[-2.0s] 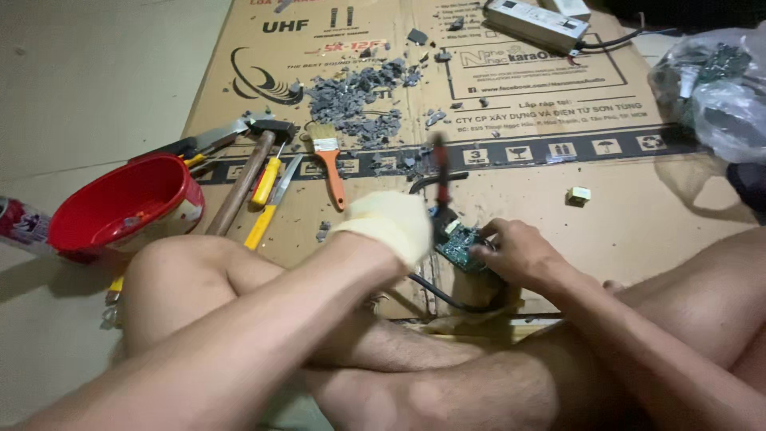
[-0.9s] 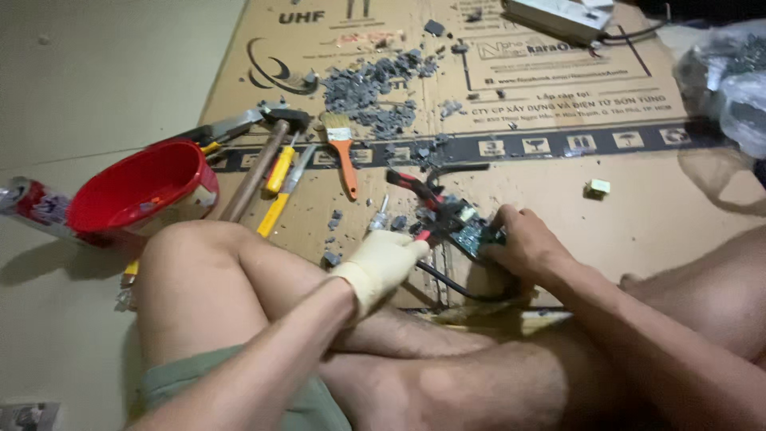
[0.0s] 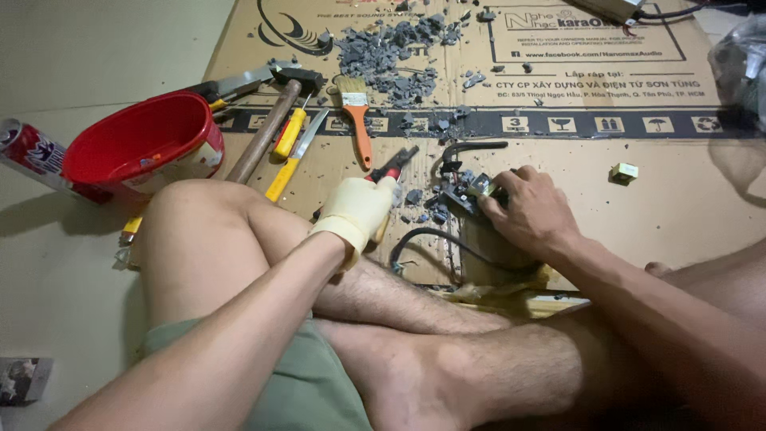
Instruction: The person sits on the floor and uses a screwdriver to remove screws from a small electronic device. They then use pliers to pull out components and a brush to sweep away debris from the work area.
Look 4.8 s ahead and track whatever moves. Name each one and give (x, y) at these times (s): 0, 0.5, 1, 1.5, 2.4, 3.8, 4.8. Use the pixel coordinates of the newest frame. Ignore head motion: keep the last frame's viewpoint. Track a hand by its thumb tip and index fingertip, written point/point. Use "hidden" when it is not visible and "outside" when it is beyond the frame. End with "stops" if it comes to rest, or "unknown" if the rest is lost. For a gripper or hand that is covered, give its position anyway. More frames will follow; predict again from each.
red and black pliers: (389, 171) (369, 152) (340, 150) (323, 168) stops
orange-handled paintbrush: (357, 114) (357, 114) (357, 114) (337, 102) (324, 114) (372, 136) (378, 166)
green circuit board with black cables: (476, 194) (485, 199) (500, 179) (550, 172) (573, 191) stops
left hand: (395, 178)/(381, 200) (363, 166)/(365, 184) (341, 171)/(337, 174) (323, 143)/(316, 146) (299, 135)/(295, 136) (310, 130)/(306, 139) (301, 132)/(316, 137)
right hand: (483, 194)/(496, 184) (493, 209)/(497, 190) (516, 196)/(523, 179) (559, 189)/(580, 177) (472, 199)/(470, 180) (462, 186)/(456, 189) (474, 186)/(482, 199)

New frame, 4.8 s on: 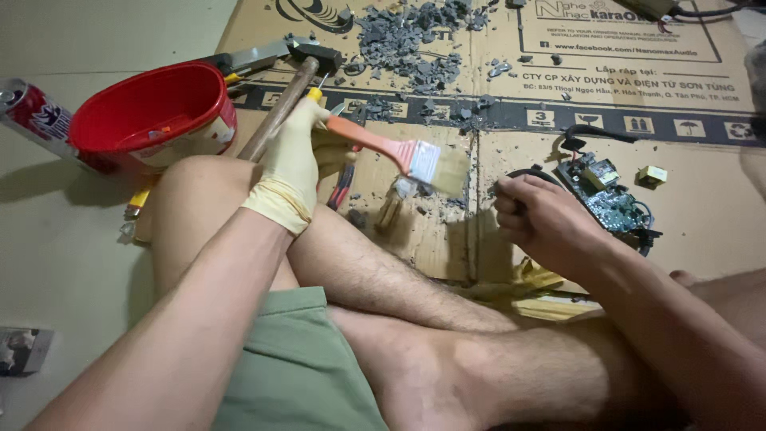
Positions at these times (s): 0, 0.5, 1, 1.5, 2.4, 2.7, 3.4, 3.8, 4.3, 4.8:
orange-handled paintbrush: (401, 153) (370, 161) (345, 157) (353, 164) (395, 204) (392, 203) (405, 212) (417, 210) (480, 234) (451, 202)
amber-handled screwdriver: (396, 200) (396, 200) (396, 200) (396, 200) (396, 200) (396, 200) (396, 200) (396, 200) (530, 234) (626, 204)
left hand: (322, 112)/(336, 119) (414, 61)/(409, 93) (348, 104)/(327, 140) (330, 108)/(318, 135) (399, 184)/(385, 184) (404, 187)/(388, 183) (415, 184)/(404, 187) (429, 171)/(416, 172) (517, 193)/(492, 198) (478, 150)/(457, 191)
right hand: (498, 181)/(505, 194) (494, 191)/(495, 201) (408, 204)/(432, 205) (528, 166)/(535, 174) (541, 183)/(549, 176) (556, 169)/(559, 170) (496, 174)/(495, 168) (530, 138)/(521, 147) (500, 184)/(485, 213) (574, 176)/(593, 194)

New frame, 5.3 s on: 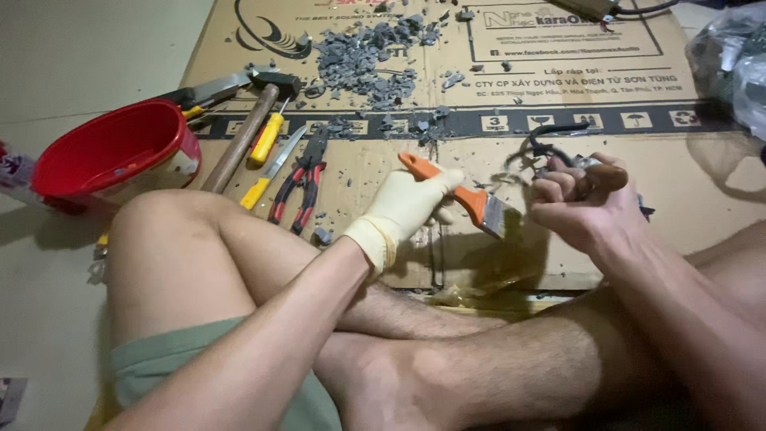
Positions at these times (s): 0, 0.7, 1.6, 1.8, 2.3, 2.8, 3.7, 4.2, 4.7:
orange-handled paintbrush: (472, 201) (495, 178) (406, 168) (408, 227) (386, 200) (342, 141) (333, 197) (390, 168) (382, 106)
green circuit board with black cables: (579, 171) (559, 153) (570, 170) (575, 167) (570, 170) stops
amber-handled screwdriver: (597, 175) (609, 163) (568, 185) (571, 186) (560, 193) (537, 204) (541, 209) stops
left hand: (456, 171)/(457, 193) (487, 168)/(483, 156) (391, 163)/(399, 157) (404, 215)/(406, 202) (379, 190)/(385, 181) (345, 154)/(348, 155) (341, 191)/(334, 191) (381, 161)/(386, 157) (392, 114)/(395, 109)
right hand: (589, 154)/(595, 189) (600, 148)/(573, 144) (566, 162)/(548, 171) (565, 161)/(545, 170) (553, 162)/(527, 165) (528, 169)/(507, 177) (520, 170)/(509, 182) (526, 169)/(503, 179) (524, 172)/(502, 181)

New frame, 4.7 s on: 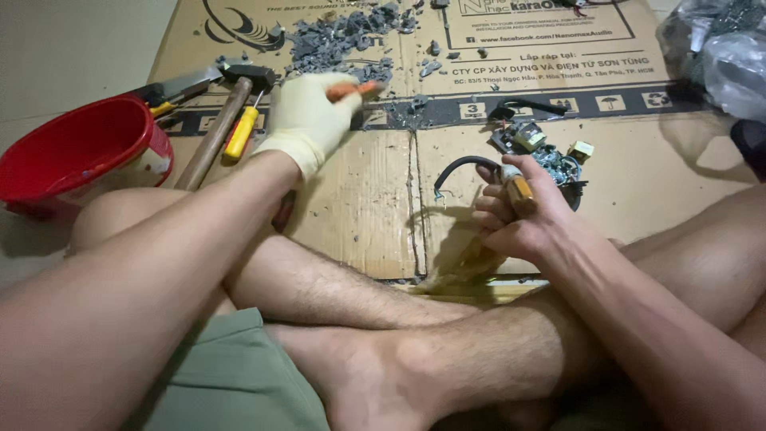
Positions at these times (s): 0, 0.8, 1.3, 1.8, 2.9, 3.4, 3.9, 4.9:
orange-handled paintbrush: (357, 93) (382, 99) (397, 64) (334, 52) (308, 111) stops
green circuit board with black cables: (542, 156) (534, 147) (536, 146) (522, 149) (462, 151) (433, 196) (419, 199) (432, 193)
amber-handled screwdriver: (515, 186) (496, 200) (495, 209) (479, 232) (503, 152) (509, 170) (445, 175) (337, 179)
left hand: (369, 103)/(371, 98) (384, 88)/(385, 92) (407, 52)/(404, 57) (326, 56)/(326, 65) (392, 194)/(397, 188) (384, 191)/(380, 187) (451, 206)/(443, 209) (386, 183)/(391, 186)
right hand: (502, 157)/(481, 168) (481, 162)/(465, 179) (478, 173)/(467, 191) (442, 194)/(434, 224) (469, 167)/(478, 152) (456, 173)/(467, 176) (455, 138)/(418, 183) (423, 158)/(380, 181)

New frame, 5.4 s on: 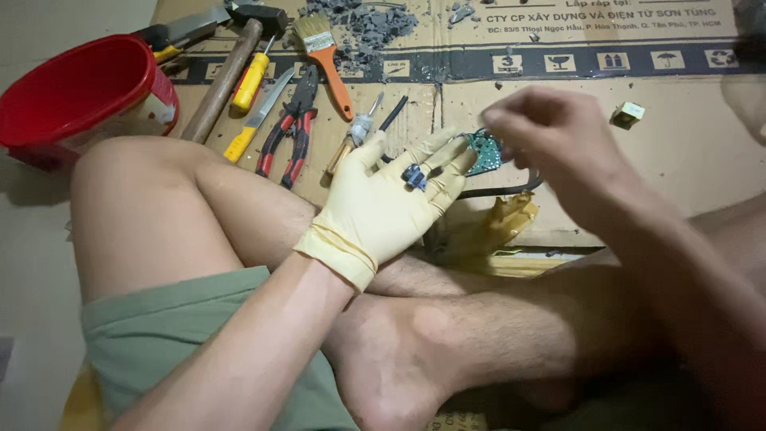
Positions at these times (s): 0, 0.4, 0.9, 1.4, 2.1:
small blue electronic components: (414, 177) (415, 186) (415, 188) (461, 175) hidden
left hand: (385, 129)/(449, 132) (391, 134)/(450, 142) (409, 143)/(443, 150) (476, 148)/(484, 147) (634, 95)/(628, 114)
right hand: (483, 122)/(482, 129) (429, 193)/(430, 187) (433, 201)/(438, 199) (476, 157)/(467, 149) (627, 160)/(591, 171)

